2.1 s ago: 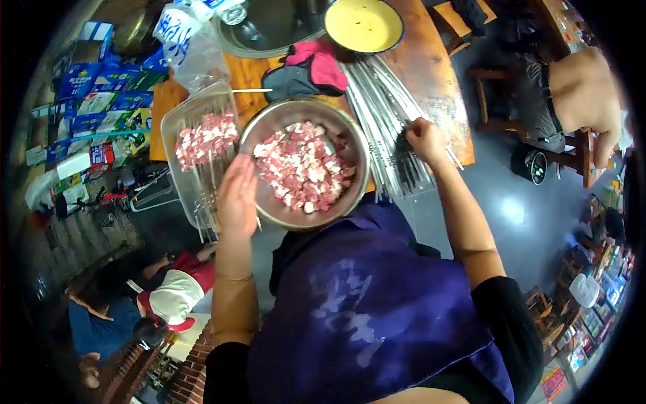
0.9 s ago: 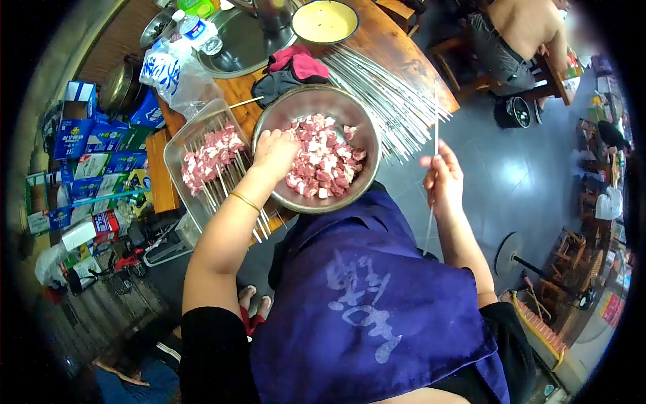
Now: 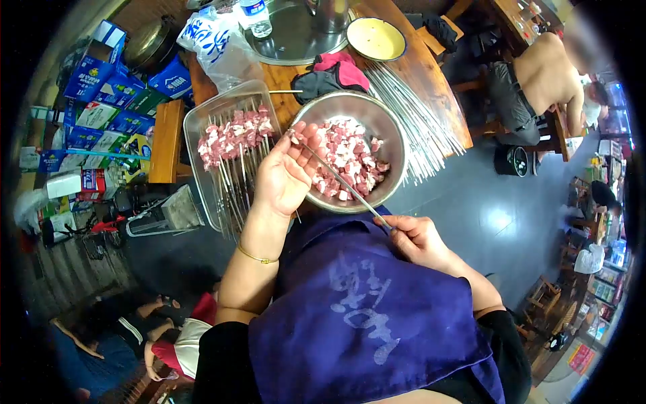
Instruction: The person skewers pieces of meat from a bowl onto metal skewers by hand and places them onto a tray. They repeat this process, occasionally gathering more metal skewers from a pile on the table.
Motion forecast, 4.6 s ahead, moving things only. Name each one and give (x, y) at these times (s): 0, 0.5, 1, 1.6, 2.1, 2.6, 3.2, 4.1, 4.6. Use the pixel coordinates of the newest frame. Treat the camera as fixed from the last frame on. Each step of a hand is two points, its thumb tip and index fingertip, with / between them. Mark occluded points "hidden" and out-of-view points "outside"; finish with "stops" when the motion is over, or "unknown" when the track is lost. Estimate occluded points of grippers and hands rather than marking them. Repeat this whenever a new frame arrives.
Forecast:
flat metal skewer: (361, 200) (363, 201) (367, 207) (411, 197) (463, 190) (446, 188) (405, 176) (406, 177) (421, 180)
red raw meat chunk: (297, 137) (295, 137) (309, 151) (397, 175) (452, 170) (435, 180) (406, 177) (411, 183) (424, 183)
red raw meat chunk: hidden hidden hidden hidden hidden (357, 129) (331, 128) (342, 128) (367, 127)
left hand: (286, 136)/(300, 124) (282, 133)/(293, 127) (300, 143)/(312, 141) (398, 191)/(399, 172) (330, 127)/(328, 124) (348, 131)/(353, 120) (320, 130)/(334, 120) (329, 130)/(340, 119) (359, 118)/(366, 117)
right hand: (395, 235)/(379, 223) (394, 237)/(379, 225) (396, 240)/(382, 228) (416, 212)/(406, 199) (466, 202)/(459, 191) (460, 202)/(447, 193) (435, 200)/(421, 189) (440, 205)/(425, 197) (451, 203)/(439, 194)

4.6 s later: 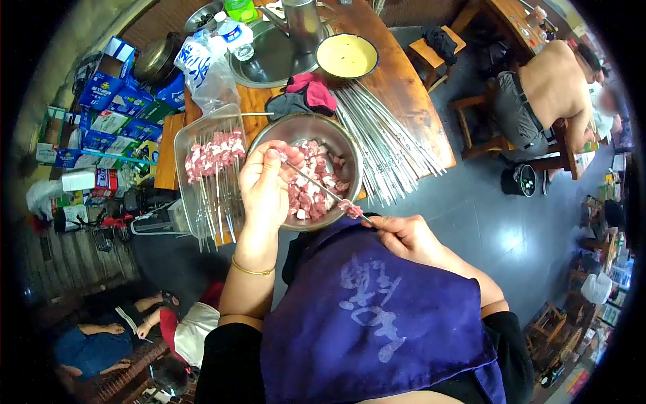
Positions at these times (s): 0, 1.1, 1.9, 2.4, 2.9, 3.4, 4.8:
flat metal skewer: (348, 206) (361, 211) (365, 214) (364, 216) (356, 203) (382, 195) (353, 207)
red raw meat chunk: (351, 209) (347, 199) (355, 205) (358, 211) (344, 192) (374, 185) (360, 211)
red raw meat chunk: (280, 156) (307, 163) (299, 161) (297, 165) (332, 182) (366, 177) (350, 201)
left hand: (270, 149)/(281, 145) (274, 148)/(287, 137) (278, 146)/(284, 137) (280, 154)/(289, 147) (320, 170)/(329, 165) (280, 194)/(281, 181) (275, 154)/(283, 145)
right hand: (383, 232)/(369, 222) (375, 227)/(360, 218) (382, 231)/(367, 226) (387, 236)/(373, 227) (369, 217)/(358, 207) (389, 207)/(380, 199) (378, 227)/(366, 217)

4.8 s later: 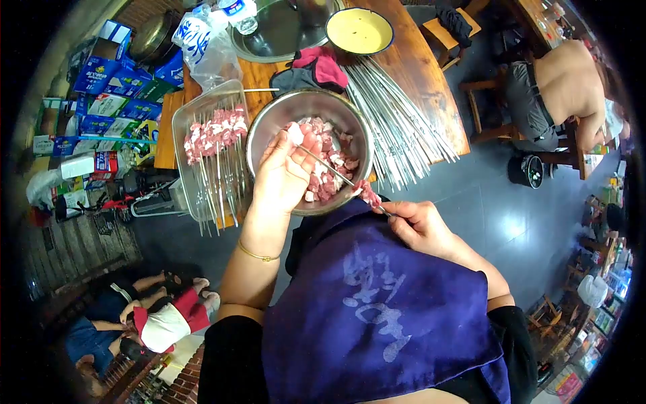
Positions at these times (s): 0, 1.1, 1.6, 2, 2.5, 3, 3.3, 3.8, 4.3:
flat metal skewer: (366, 196) (373, 187) (371, 189) (377, 188) (383, 187) (389, 186) (383, 192) (367, 201) (365, 200)
red raw meat chunk: (373, 201) (380, 194) (378, 193) (383, 193) (389, 192) (394, 191) (388, 196) (370, 202) (372, 204)
red raw meat chunk: (363, 190) (370, 183) (368, 185) (373, 183) (380, 182) (386, 180) (378, 184) (359, 190) (362, 194)
fatty pink and white meat chunk: (295, 134) (296, 129) (298, 131) (312, 130) (330, 130) (347, 130) (328, 133) (302, 146) (298, 146)
left hand: (282, 136)/(291, 126) (289, 126)/(299, 107) (287, 130)/(302, 110) (298, 110)/(313, 102) (309, 112)/(322, 106) (336, 128)/(348, 116) (310, 127)/(320, 113) (286, 137)/(298, 129) (282, 137)/(294, 135)
right hand: (392, 220)/(380, 208) (398, 213)/(386, 203) (402, 220)/(387, 206) (405, 220)/(391, 203) (408, 219)/(395, 203) (412, 219)/(400, 202) (406, 220)/(394, 205) (390, 225)/(377, 213) (391, 224)/(379, 212)

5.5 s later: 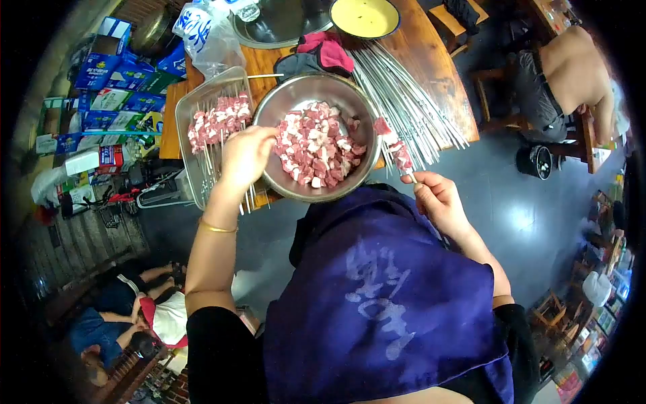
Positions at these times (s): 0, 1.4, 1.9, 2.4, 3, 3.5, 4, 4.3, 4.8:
flat metal skewer: (411, 175) (389, 185) (387, 182) (385, 179) (389, 179) (392, 182) (393, 192) (390, 204) (293, 192)
red raw meat chunk: (405, 164) (385, 180) (387, 180) (386, 179) (389, 179) (388, 174) (383, 184) (381, 195) (277, 181)
red raw meat chunk: (399, 150) (378, 170) (379, 169) (379, 169) (382, 167) (382, 163) (373, 173) (369, 184) (266, 172)
fatty pink and white meat chunk: (385, 130) (357, 154) (360, 154) (358, 153) (362, 152) (367, 146) (355, 157) (356, 171) (246, 165)
marbled raw meat chunk: hidden (300, 116) (305, 114) (306, 110) (312, 109) (351, 132) (333, 142) (339, 155) (231, 156)
left hand: (270, 141)/(276, 134) (300, 114)/(308, 110) (304, 110)/(312, 106) (301, 105)/(311, 100) (307, 106)/(321, 105) (344, 123)/(355, 121) (311, 122)/(345, 111) (325, 143)/(347, 127) (227, 160)/(245, 135)
right hand: (415, 184)/(403, 179) (404, 201)/(392, 194) (408, 203)/(396, 195) (407, 203)/(394, 193) (410, 203)/(396, 192) (408, 202)/(396, 191) (411, 211)/(402, 201) (404, 218)/(393, 210) (322, 217)/(312, 204)

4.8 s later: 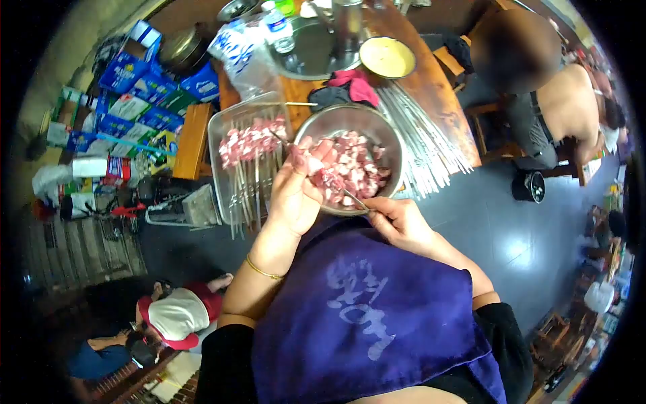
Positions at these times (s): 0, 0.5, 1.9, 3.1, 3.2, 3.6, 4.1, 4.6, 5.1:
flat metal skewer: (348, 194) (263, 205) hidden hidden hidden hidden hidden hidden hidden
flat metal skewer: hidden hidden (437, 155) (441, 181) (435, 186) (429, 214) (398, 222) (371, 216) (372, 219)
red raw meat chunk: (335, 184) (252, 195) hidden hidden hidden hidden hidden hidden hidden
red raw meat chunk: (325, 176) (243, 188) hidden hidden hidden hidden hidden hidden hidden
fatty pink and white meat chunk: (313, 166) (234, 177) hidden hidden hidden hidden hidden hidden hidden
marbled raw meat chunk: (300, 157) (224, 169) hidden hidden hidden hidden hidden hidden hidden
pale pink meat chunk: hidden hidden hidden hidden hidden hidden (337, 145) (311, 147) (311, 145)
left hand: (302, 156)/(313, 140) (234, 187)/(251, 174) (274, 168)/(286, 159) (349, 167)/(346, 157) (341, 151)/(340, 134) (336, 146)/(331, 141) (332, 147)/(336, 142) (302, 148)/(307, 144) (300, 144)/(310, 141)
right hand: (374, 215)/(364, 205) (282, 220)/(275, 211) (426, 147)/(427, 147) (439, 181)/(435, 173) (433, 186)/(429, 178) (428, 220)/(427, 210) (404, 240)/(397, 231) (390, 246)/(381, 240) (390, 248)/(380, 245)

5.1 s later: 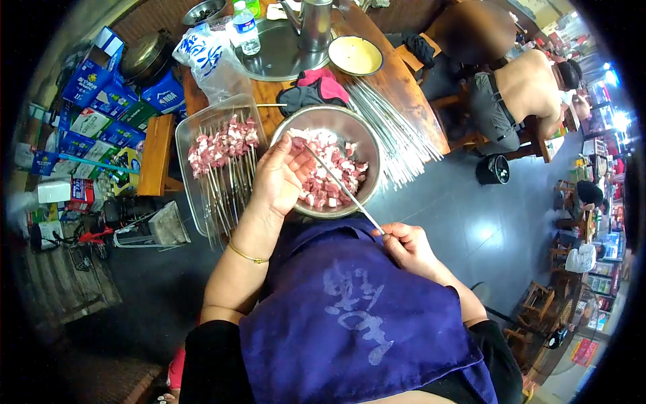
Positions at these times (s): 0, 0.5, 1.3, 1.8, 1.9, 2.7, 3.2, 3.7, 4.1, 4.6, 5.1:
pale pink meat chunk: (297, 139) (298, 140) (309, 157) (312, 153) (310, 153) (316, 147) (320, 150) (320, 147) (315, 152) stops
left hand: (286, 139)/(295, 136) (286, 139)/(296, 139) (312, 150)/(319, 149) (309, 150)/(320, 148) (307, 149)/(315, 148) (304, 146)/(315, 145) (310, 149)/(319, 147) (306, 144)/(322, 143) (300, 141)/(313, 139) (293, 139)/(312, 143) (304, 144)/(315, 145)
right hand: (385, 237)/(374, 235) (382, 239)/(374, 233) (375, 234)/(363, 226) (374, 232)/(363, 225) (375, 232)/(363, 225) (373, 228)/(364, 220) stops

